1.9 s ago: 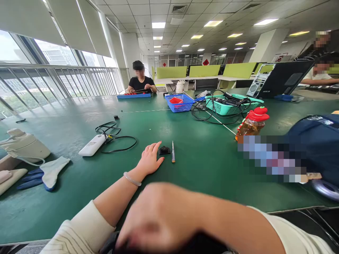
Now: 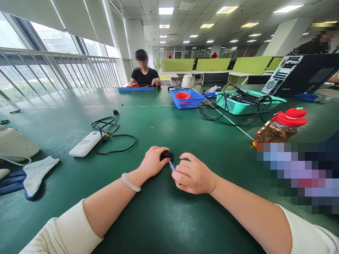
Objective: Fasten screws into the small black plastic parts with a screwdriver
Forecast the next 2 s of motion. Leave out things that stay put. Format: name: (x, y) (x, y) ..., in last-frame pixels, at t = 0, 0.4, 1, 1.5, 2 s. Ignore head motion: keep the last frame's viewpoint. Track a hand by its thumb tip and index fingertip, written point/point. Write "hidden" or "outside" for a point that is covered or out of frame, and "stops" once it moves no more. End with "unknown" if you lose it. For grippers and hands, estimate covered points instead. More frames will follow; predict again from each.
small screwdriver with clear handle: (173, 167) (175, 172) (178, 169) (181, 163) (188, 147)
right hand: (176, 177)/(174, 178) (171, 178)/(176, 179) (173, 173)/(178, 176) (176, 164)/(180, 168) (187, 144)/(188, 147)

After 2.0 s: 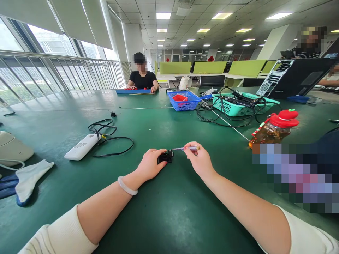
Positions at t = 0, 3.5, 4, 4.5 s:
small screwdriver with clear handle: (185, 149) (180, 162) stops
right hand: (184, 146)/(185, 149) (178, 161)/(178, 165) stops

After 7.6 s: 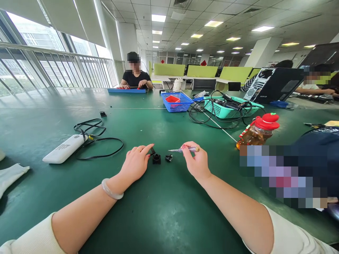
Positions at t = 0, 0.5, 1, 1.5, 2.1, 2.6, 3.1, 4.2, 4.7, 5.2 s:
small black plastic housing: (156, 159) (157, 160) (157, 164) (161, 169) (92, 181) (58, 170) (57, 173) (58, 174) stops
tiny black and silver insert: (169, 158) (169, 158) (166, 164) (166, 171) hidden hidden hidden hidden hidden hidden
left hand: (147, 154)/(153, 145) (156, 162)/(161, 153) (162, 168)/(164, 153) (167, 174)/(168, 169) (99, 183)/(102, 176) (62, 168)/(66, 164) (43, 166)/(52, 164) (43, 169)/(56, 166) (57, 170)/(62, 167) (49, 175)/(44, 171)

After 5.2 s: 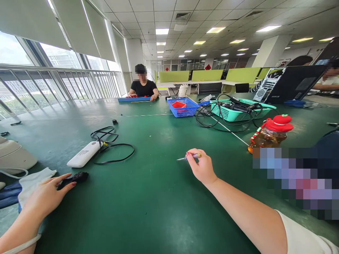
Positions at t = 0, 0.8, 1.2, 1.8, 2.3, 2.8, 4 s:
small screwdriver with clear handle: (189, 157) (189, 158) (189, 158) (189, 158) (188, 159) (187, 158) (180, 167)
small black plastic housing: (66, 183) (80, 175) (85, 175) (85, 175) (84, 176) (124, 173) (166, 158)
left hand: (73, 177)/(69, 174) (75, 175)/(82, 164) (80, 177)/(91, 168) (80, 177)/(92, 169) (85, 177)/(89, 168) (125, 177)/(126, 167) (170, 161)/(170, 155)
right hand: (188, 153)/(186, 159) (188, 153)/(186, 159) (188, 154)/(186, 160) (188, 154)/(186, 160) (187, 154)/(186, 160) (187, 155)/(184, 159) (178, 166)/(178, 169)

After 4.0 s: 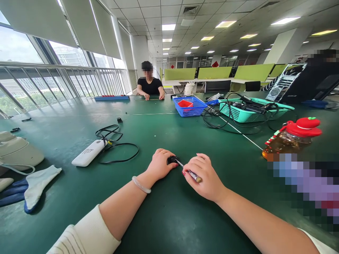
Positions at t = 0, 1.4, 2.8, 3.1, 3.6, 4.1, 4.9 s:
small screwdriver with clear handle: (189, 171) (187, 179) (189, 178) (188, 176) (190, 170) (193, 165) (202, 163)
small black plastic housing: (172, 160) (174, 161) (173, 160) (173, 159) (173, 159) (174, 160) (178, 167)
left hand: (176, 163)/(176, 157) (174, 163)/(176, 157) (175, 163)/(176, 156) (174, 162)/(176, 156) (175, 163)/(175, 154) (176, 163)/(177, 156) (182, 174)/(184, 162)
right hand: (186, 170)/(186, 174) (182, 177)/(183, 181) (183, 175)/(184, 180) (183, 175)/(183, 179) (185, 169)/(185, 172) (187, 164)/(187, 166) (195, 157)/(195, 167)

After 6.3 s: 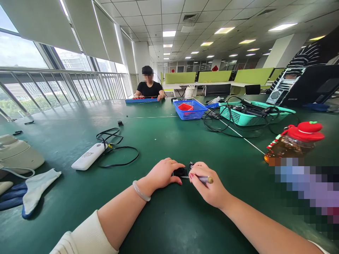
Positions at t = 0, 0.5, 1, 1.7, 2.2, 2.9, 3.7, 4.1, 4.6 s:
small screwdriver with clear handle: (198, 179) (191, 184) (202, 176) (199, 172) (204, 157) (209, 163) (206, 168) (208, 165) (205, 167)
small black plastic housing: (180, 172) (181, 174) (180, 175) (180, 170) (179, 171) (178, 169) (179, 173) (179, 174) (114, 182)
tiny black and silver insert: (191, 165) (191, 165) (191, 165) (191, 165) (191, 165) (191, 165) (185, 174) (186, 177) hidden
left hand: (185, 184)/(185, 167) (185, 183)/(186, 168) (186, 182)/(187, 170) (184, 174)/(186, 165) (168, 160)/(171, 157) (182, 174)/(185, 166) (187, 182)/(188, 166) (185, 180)/(186, 173) (121, 185)/(124, 178)
right hand: (191, 173)/(194, 185) (186, 180)/(187, 188) (195, 170)/(195, 181) (193, 168)/(192, 176) (199, 156)/(196, 156) (205, 154)/(204, 167) (202, 158)/(202, 173) (208, 156)/(204, 169) (203, 158)/(200, 171)

